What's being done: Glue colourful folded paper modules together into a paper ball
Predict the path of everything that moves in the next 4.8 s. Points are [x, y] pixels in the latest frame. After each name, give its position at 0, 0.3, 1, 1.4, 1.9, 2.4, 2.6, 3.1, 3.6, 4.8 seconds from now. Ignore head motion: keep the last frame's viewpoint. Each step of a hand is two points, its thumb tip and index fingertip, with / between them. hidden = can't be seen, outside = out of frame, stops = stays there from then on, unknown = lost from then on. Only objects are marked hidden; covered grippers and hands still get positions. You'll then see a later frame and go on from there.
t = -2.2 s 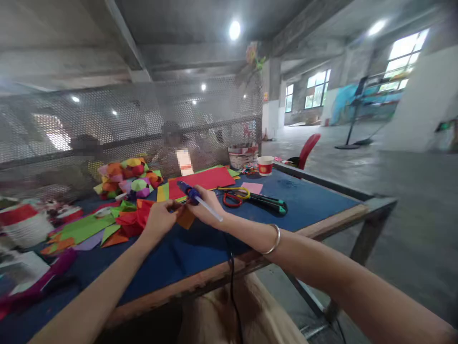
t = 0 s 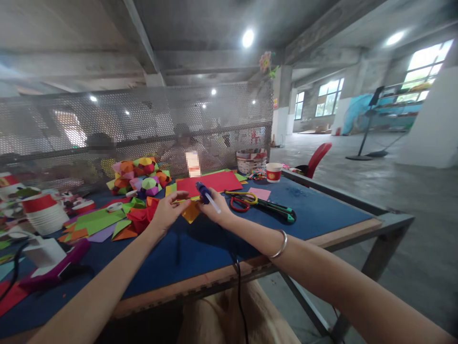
blue hot glue gun: [204, 193] [203, 193] [208, 190] [208, 189] [203, 195] [201, 196] [200, 199] [221, 176] hidden [212, 185]
yellow folded paper module: [191, 210] [191, 212] [192, 211] [192, 212] [192, 214] [193, 216] [192, 218] [191, 208] [202, 202] [200, 203]
left hand: [194, 200]/[190, 196] [193, 206]/[190, 204] [193, 205]/[190, 208] [192, 205]/[190, 208] [192, 208]/[192, 208] [192, 208]/[191, 211] [191, 210]/[191, 212] [185, 205]/[182, 205] [195, 202]/[193, 203] [152, 208]/[146, 213]
right hand: [198, 205]/[201, 200] [198, 205]/[201, 201] [198, 196]/[202, 196] [200, 197]/[202, 203] [195, 204]/[195, 205] [196, 206]/[195, 206] [195, 208]/[195, 210] [209, 180]/[210, 185] unknown

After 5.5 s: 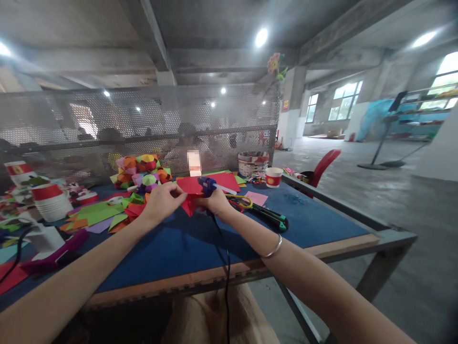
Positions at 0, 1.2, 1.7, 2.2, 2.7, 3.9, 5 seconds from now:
red folded paper module: [190, 203] [195, 199] [194, 200] [198, 199] [201, 199] [194, 201] [192, 201]
red folded paper module: [137, 217] [137, 217] [157, 221] [188, 194] [195, 199] [183, 203] [181, 200]
left hand: [186, 193]/[183, 199] [155, 210]/[150, 213] [161, 214]/[146, 225] [180, 198]/[185, 197] [191, 201]/[196, 192] [191, 201]/[190, 196] [193, 202]/[189, 196]

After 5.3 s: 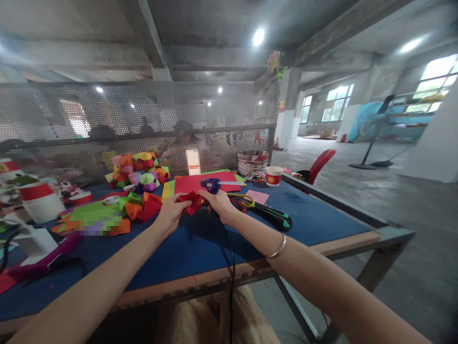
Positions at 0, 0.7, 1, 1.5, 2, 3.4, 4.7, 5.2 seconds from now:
blue hot glue gun: [212, 185] [209, 190] [209, 190] [209, 188] [207, 188] [208, 187] [203, 198] [203, 197]
red folded paper module: [195, 202] [193, 201] [196, 204] [195, 204] [193, 205] [184, 200] stops
left hand: [195, 202]/[192, 197] [194, 202]/[191, 196] [198, 205]/[196, 199] [198, 196]/[192, 195] [197, 199]/[192, 198] [186, 196]/[181, 198] [186, 196]/[181, 201] unknown
right hand: [197, 192]/[205, 201] [194, 192]/[202, 202] [196, 202]/[199, 200] [196, 201]/[199, 199] [193, 200]/[196, 199] [198, 193]/[202, 199] [195, 203]/[198, 203] [194, 203]/[199, 203]

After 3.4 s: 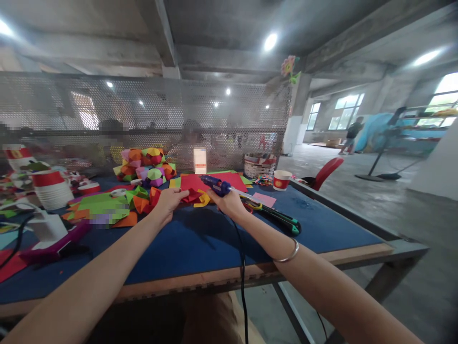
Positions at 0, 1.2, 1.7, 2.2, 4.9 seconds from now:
blue hot glue gun: [217, 185] [210, 196] [211, 195] [211, 194] hidden
red folded paper module: [192, 196] [194, 199] [194, 197] [193, 196] [200, 207]
red folded paper module: [187, 199] [188, 201] [187, 200] [187, 198] [196, 209]
right hand: [207, 191]/[211, 196] [203, 200]/[206, 201] stops

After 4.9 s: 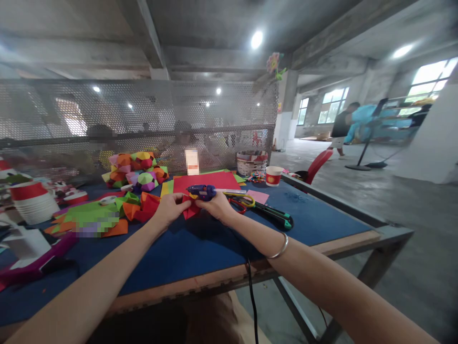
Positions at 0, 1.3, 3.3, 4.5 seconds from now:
blue hot glue gun: hidden [204, 193] [213, 184] [208, 186]
red folded paper module: [192, 209] [197, 210] [198, 200] [197, 206]
red folded paper module: [188, 211] [192, 212] [192, 202] [191, 208]
left hand: [193, 202]/[192, 204] [192, 201]/[191, 206] [191, 198]/[189, 195] [199, 198]/[195, 198]

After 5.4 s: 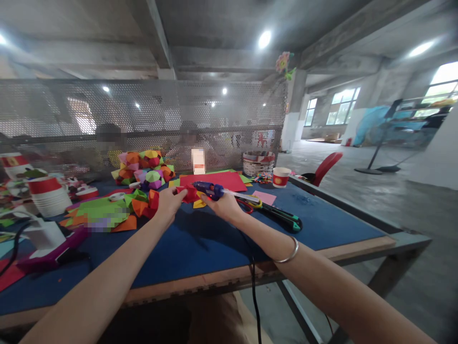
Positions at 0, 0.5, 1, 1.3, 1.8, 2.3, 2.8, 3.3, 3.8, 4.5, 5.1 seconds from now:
blue hot glue gun: [210, 190] [209, 193] [210, 193] [210, 192] [215, 188] [221, 182] [215, 185] [208, 188] [215, 185] [213, 187] [211, 188]
red folded paper module: [191, 195] [192, 198] [194, 199] [194, 198] [192, 196] [205, 206] [204, 207] [204, 204] [203, 205] [203, 208] [205, 210]
red folded paper module: [185, 195] [186, 197] [188, 198] [188, 198] [187, 197] [198, 208] [197, 208] [198, 204] [197, 205] [197, 209] [200, 211]
left hand: [188, 190]/[187, 192] [191, 190]/[188, 194] [191, 191]/[191, 193] [191, 191]/[190, 193] [192, 190]/[190, 192] [210, 201]/[206, 200] [204, 203]/[203, 203] [209, 200]/[202, 202] [204, 200]/[200, 201] [199, 200]/[200, 202] [203, 202]/[205, 202]
right hand: [200, 196]/[202, 197] [197, 198]/[201, 199] [199, 198]/[203, 199] [200, 198]/[203, 199] [207, 194]/[208, 196] [202, 194]/[213, 193] [201, 196]/[209, 194] [205, 196]/[207, 195] [204, 191]/[208, 193] [205, 198]/[206, 197] [209, 197]/[210, 195]

